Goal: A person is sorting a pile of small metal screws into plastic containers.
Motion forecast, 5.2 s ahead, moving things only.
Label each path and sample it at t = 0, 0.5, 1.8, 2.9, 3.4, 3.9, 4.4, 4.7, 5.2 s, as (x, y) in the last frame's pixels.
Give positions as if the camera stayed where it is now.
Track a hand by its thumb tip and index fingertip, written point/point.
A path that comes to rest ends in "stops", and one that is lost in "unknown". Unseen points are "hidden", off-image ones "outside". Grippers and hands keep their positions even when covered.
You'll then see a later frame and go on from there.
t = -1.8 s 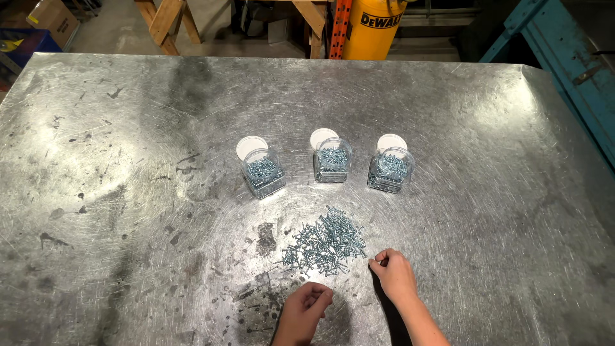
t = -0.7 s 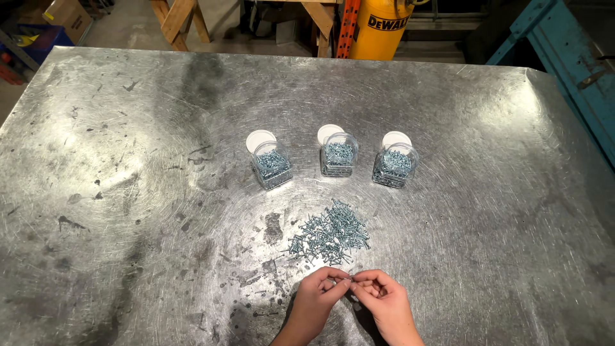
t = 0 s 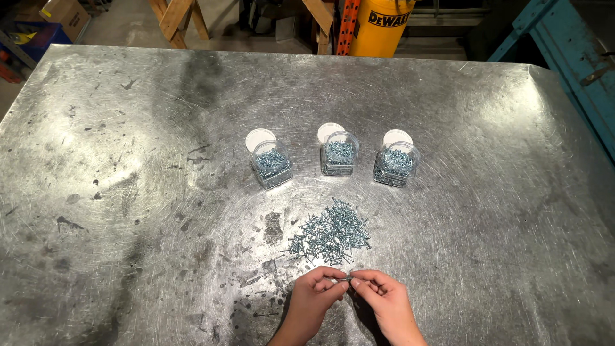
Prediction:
small silver screw: (347, 279) (312, 252) hidden hidden hidden hidden hidden hidden hidden
small silver screw: hidden hidden (349, 261) (347, 272) (348, 273) (347, 273) (348, 274) (365, 258) (409, 176)
left hand: (347, 284)/(345, 282) (314, 251)/(313, 252) (314, 275)/(316, 276) (343, 275)/(343, 271) (345, 279)/(347, 275) (345, 277)/(345, 270) (347, 277)/(346, 272) (339, 285)/(335, 274) (324, 290)/(323, 283)
right hand: (353, 284)/(349, 276) (352, 288)/(349, 275) (350, 264)/(354, 267) (352, 277)/(351, 274) (354, 278)/(352, 275) (354, 279)/(352, 275) (354, 281)/(352, 281) (371, 259)/(366, 260) (411, 178)/(415, 172)

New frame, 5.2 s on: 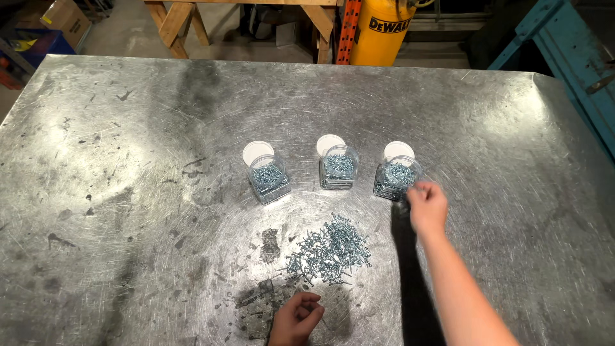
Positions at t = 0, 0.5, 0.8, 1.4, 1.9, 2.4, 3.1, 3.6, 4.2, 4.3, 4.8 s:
small silver screw: hidden (345, 281) (345, 282) (339, 302) (339, 301) (342, 302) (406, 181) hidden hidden hidden hidden
small silver screw: hidden hidden hidden hidden hidden hidden hidden (367, 264) (363, 263) (362, 263) (341, 293)
left hand: (322, 309)/(320, 300) (324, 309)/(324, 303) (324, 307)/(324, 303) (339, 305)/(335, 301) (336, 305)/(334, 300) (343, 307)/(339, 301) (329, 305)/(326, 301) (326, 304)/(324, 301) (328, 309)/(327, 304) (328, 308)/(328, 304) (341, 298)/(341, 297)
right hand: (411, 192)/(415, 185) (343, 286)/(349, 281) (345, 285)/(349, 288) (343, 309)/(343, 307) (345, 305)/(345, 298) (342, 308)/(344, 301) (408, 184)/(411, 179) (367, 269)/(369, 261) (362, 264)/(365, 266) (361, 264)/(365, 266) (344, 302)/(344, 299)

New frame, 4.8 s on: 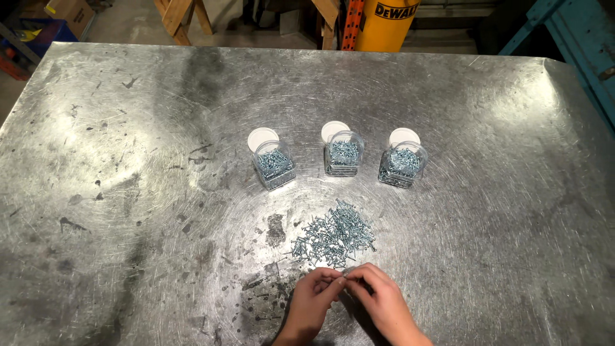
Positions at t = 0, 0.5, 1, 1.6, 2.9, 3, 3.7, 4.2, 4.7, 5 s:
small silver screw: (344, 276) (344, 279) (344, 280) (415, 162) hidden hidden hidden hidden hidden hidden
small silver screw: hidden hidden hidden hidden (348, 278) (344, 277) (270, 161) hidden hidden hidden
left hand: (344, 281)/(344, 280) (340, 284)/(341, 277) (342, 284)/(342, 277) (331, 292)/(331, 287) (347, 284)/(349, 280) (345, 284)/(345, 280) (268, 159)/(263, 159) (316, 258)/(315, 260) (325, 265)/(327, 265) (331, 264)/(331, 265)
right hand: (347, 284)/(347, 282) (350, 284)/(349, 280) (350, 286)/(347, 282) (415, 166)/(415, 163) (350, 285)/(344, 280) (346, 288)/(341, 283) (340, 289)/(336, 279) (344, 278)/(349, 271) (347, 273)/(349, 266) (349, 276)/(349, 269)

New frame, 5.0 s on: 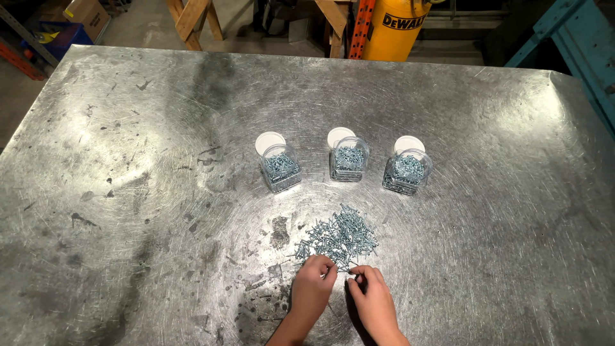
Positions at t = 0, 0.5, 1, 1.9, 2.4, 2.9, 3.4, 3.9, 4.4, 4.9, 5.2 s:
small silver screw: hidden hidden hidden hidden (345, 267) (341, 271) (347, 280) (378, 252) (423, 170) hidden hidden
left hand: (333, 268)/(333, 270) (338, 280)/(336, 283) (339, 275)/(341, 277) (318, 238)/(313, 250) (289, 315)/(290, 314) (311, 299)/(312, 296) (343, 282)/(345, 283) (346, 281)/(345, 274) (332, 287)/(333, 285) (333, 282)/(335, 282) (331, 284)/(333, 288)
right hand: (351, 281)/(351, 274) (347, 273)/(342, 277) (352, 275)/(345, 278) (346, 281)/(351, 274) (346, 272)/(348, 272) (344, 275)/(346, 277) (351, 285)/(348, 286) (382, 255)/(373, 254) (425, 173)/(423, 170) (353, 285)/(361, 285) (356, 279)/(361, 286)

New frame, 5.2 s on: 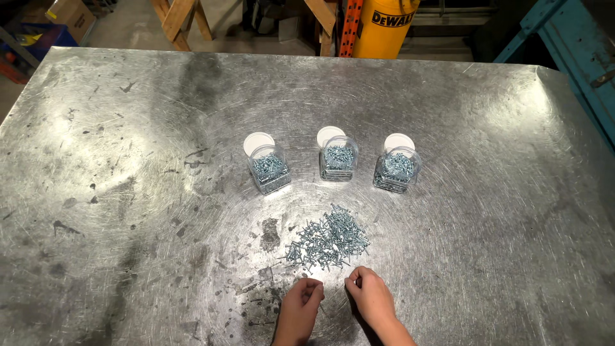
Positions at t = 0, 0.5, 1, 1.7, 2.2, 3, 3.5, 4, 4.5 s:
small silver screw: (347, 280) (342, 274) (340, 276) (339, 280) (270, 180) hidden hidden hidden hidden
small silver screw: hidden hidden hidden hidden hidden (340, 260) (340, 264) (337, 280) (340, 284)
left hand: (321, 287)/(324, 290) (341, 287)/(339, 282) (336, 282)/(336, 275) (336, 286)/(335, 282) (272, 182)/(272, 180) (291, 261)/(288, 254) (296, 272)/(298, 269) (335, 279)/(336, 278) (335, 277)/(334, 290)
right hand: (347, 280)/(352, 287) (345, 278)/(339, 268) (346, 281)/(343, 275) (345, 283)/(341, 277) (350, 293)/(348, 283) (339, 263)/(344, 262) (345, 263)/(346, 268) (341, 286)/(345, 287) (338, 291)/(341, 286)

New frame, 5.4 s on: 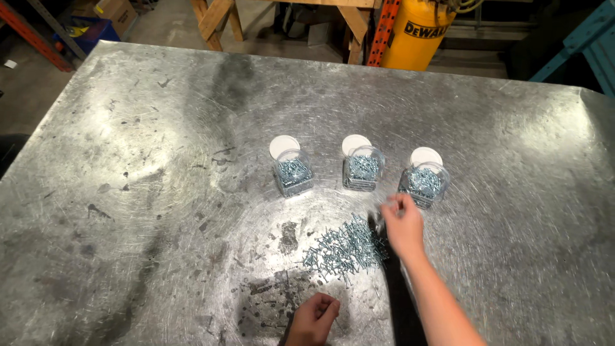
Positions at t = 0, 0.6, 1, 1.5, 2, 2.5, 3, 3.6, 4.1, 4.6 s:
small silver screw: hidden (377, 290) (361, 297) (360, 295) (359, 296) (360, 295) (359, 301) (435, 183) hidden hidden
left hand: (338, 303)/(337, 310) (342, 305)/(342, 309) (356, 302)/(359, 307) (357, 301)/(358, 307) (356, 304)/(354, 299) (357, 305)/(355, 300) (357, 309)/(354, 304) (352, 308)/(351, 306) (331, 296)/(331, 298) (330, 302)/(332, 307)
right hand: (382, 206)/(386, 200) (377, 293)/(380, 298) (366, 296)/(364, 295) (361, 301)/(361, 297) (361, 302)/(360, 294) (366, 300)/(362, 295) (365, 302)/(365, 304) (437, 183)/(436, 184) (353, 283)/(357, 280) (351, 287)/(357, 289)

